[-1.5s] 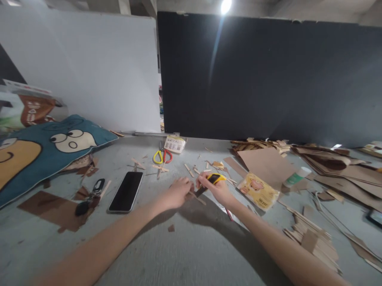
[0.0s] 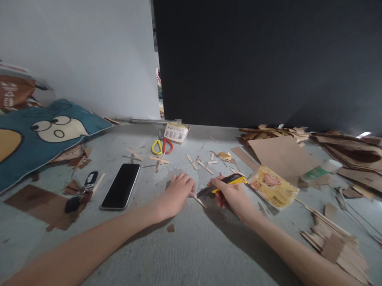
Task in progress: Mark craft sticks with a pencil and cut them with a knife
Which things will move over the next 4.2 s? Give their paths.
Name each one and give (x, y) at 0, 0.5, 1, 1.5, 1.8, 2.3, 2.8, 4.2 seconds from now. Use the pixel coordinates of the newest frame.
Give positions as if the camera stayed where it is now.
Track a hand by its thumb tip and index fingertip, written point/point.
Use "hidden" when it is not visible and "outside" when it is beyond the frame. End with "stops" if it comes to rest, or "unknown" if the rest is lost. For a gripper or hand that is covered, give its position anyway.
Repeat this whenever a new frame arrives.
yellow and black utility knife: (226, 183) (236, 186) (225, 204) (219, 212) (219, 213) (218, 211) (221, 206) (216, 209)
short wooden craft stick: (199, 200) (198, 195) (193, 172) (192, 172) (192, 172) (195, 172) (195, 171) (192, 171)
left hand: (183, 193)/(192, 195) (183, 195)/(188, 197) (192, 180)/(192, 188) (193, 182)/(192, 188) (193, 182)/(192, 189) (192, 182)/(194, 188) (193, 178)/(193, 187) (194, 178)/(196, 182)
right hand: (211, 180)/(210, 188) (220, 174)/(214, 178) (210, 193)/(214, 187) (206, 202)/(201, 193) (204, 202)/(200, 193) (203, 199)/(200, 191) (205, 194)/(204, 187) (202, 199)/(199, 190)

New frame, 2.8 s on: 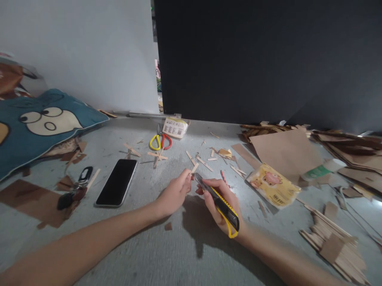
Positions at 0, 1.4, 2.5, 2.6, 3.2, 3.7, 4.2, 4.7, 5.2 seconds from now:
yellow and black utility knife: (221, 205) (215, 208) (208, 193) (207, 191) (205, 179) (205, 171) (206, 170) (203, 170) (208, 170)
short wooden craft stick: (194, 169) (191, 169) (185, 161) (185, 161) (182, 160) stops
left hand: (192, 175)/(191, 185) (192, 176)/(194, 180) (188, 168)/(188, 177) (187, 168)/(186, 179) (186, 164)/(184, 176) stops
right hand: (204, 192)/(203, 185) (201, 197)/(198, 188) (211, 181)/(210, 182) (202, 185)/(205, 176) (203, 184)/(199, 178) (206, 178)/(205, 178) (210, 174)/(214, 184) (206, 176)/(212, 187) (210, 176)/(214, 187)

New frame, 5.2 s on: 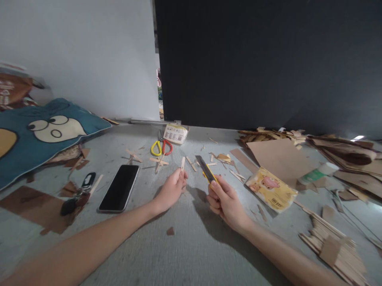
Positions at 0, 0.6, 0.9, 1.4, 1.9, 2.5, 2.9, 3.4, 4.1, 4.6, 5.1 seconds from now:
yellow and black utility knife: (209, 174) (202, 177) (206, 176) (205, 181) (202, 189) (203, 192) (204, 190) (202, 190) (202, 191) (201, 193) (203, 189)
right hand: (210, 180)/(215, 191) (207, 183)/(209, 194) (210, 182)/(214, 195) (204, 187)/(200, 184) (202, 198)/(197, 178) (201, 202)/(195, 180) (203, 200)/(197, 179) (202, 200)/(196, 180) (203, 200)/(197, 179) (201, 202)/(196, 180) (202, 194)/(196, 178)

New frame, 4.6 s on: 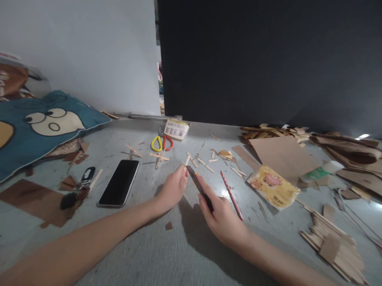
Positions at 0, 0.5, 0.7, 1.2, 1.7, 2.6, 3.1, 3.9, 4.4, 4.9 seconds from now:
right hand: (201, 198)/(196, 176) (203, 191)/(196, 174) (202, 189)/(197, 173) (206, 184)/(199, 172) (206, 192)/(200, 174) (203, 199)/(197, 176) (205, 194)/(196, 175) (205, 188)/(198, 172) stops

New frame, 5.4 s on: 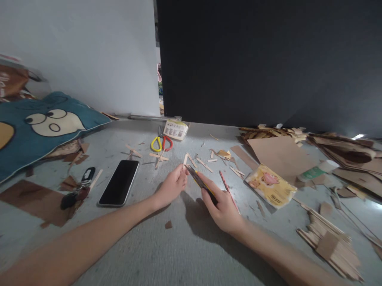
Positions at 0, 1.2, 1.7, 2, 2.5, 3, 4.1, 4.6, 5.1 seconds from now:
yellow and black utility knife: (203, 185) (208, 179) (206, 185) (206, 186) (204, 186) (204, 186) (202, 187) (207, 190) (210, 181)
short wooden craft stick: (185, 161) (185, 162) (186, 161) (186, 162) (186, 163) (186, 162) (186, 162) (188, 176) (191, 181)
left hand: (188, 166)/(186, 177) (189, 166)/(187, 177) (189, 167)/(188, 178) (189, 168)/(188, 178) (188, 170)/(188, 179) (189, 169)/(188, 181) (189, 172)/(189, 181) (192, 181)/(184, 194) (192, 187)/(193, 183)
right hand: (202, 191)/(196, 175) (209, 176)/(198, 168) (205, 191)/(198, 173) (205, 192)/(198, 173) (205, 193)/(199, 174) (205, 194)/(198, 173) (202, 195)/(197, 175) (208, 195)/(200, 179) (196, 202)/(202, 179)

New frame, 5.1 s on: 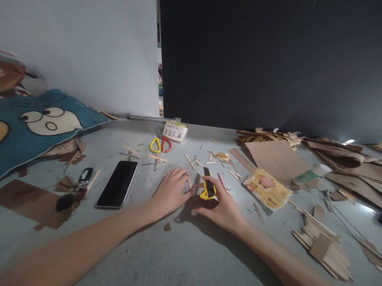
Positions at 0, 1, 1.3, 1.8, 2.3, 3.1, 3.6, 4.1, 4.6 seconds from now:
yellow and black utility knife: (209, 184) (226, 192) (222, 202) (219, 198) (219, 199) (216, 204) (216, 207) (217, 206) (221, 188)
short wooden craft stick: (190, 183) (194, 190) (194, 188) (194, 188) (195, 188) hidden hidden hidden (195, 191)
left hand: (191, 189)/(192, 185) (197, 196)/(196, 185) (197, 196)/(196, 183) (202, 201)/(197, 183) (201, 200)/(197, 183) (201, 200)/(197, 184) (199, 199)/(198, 183) (199, 199)/(197, 183) (202, 197)/(196, 184)
right hand: (195, 205)/(202, 181) (206, 182)/(209, 182) (202, 189)/(196, 187) (198, 186)/(198, 188) (198, 187)/(198, 189) (198, 191)/(202, 194) (198, 193)/(203, 196) (198, 192)/(202, 196) (199, 181)/(203, 188)

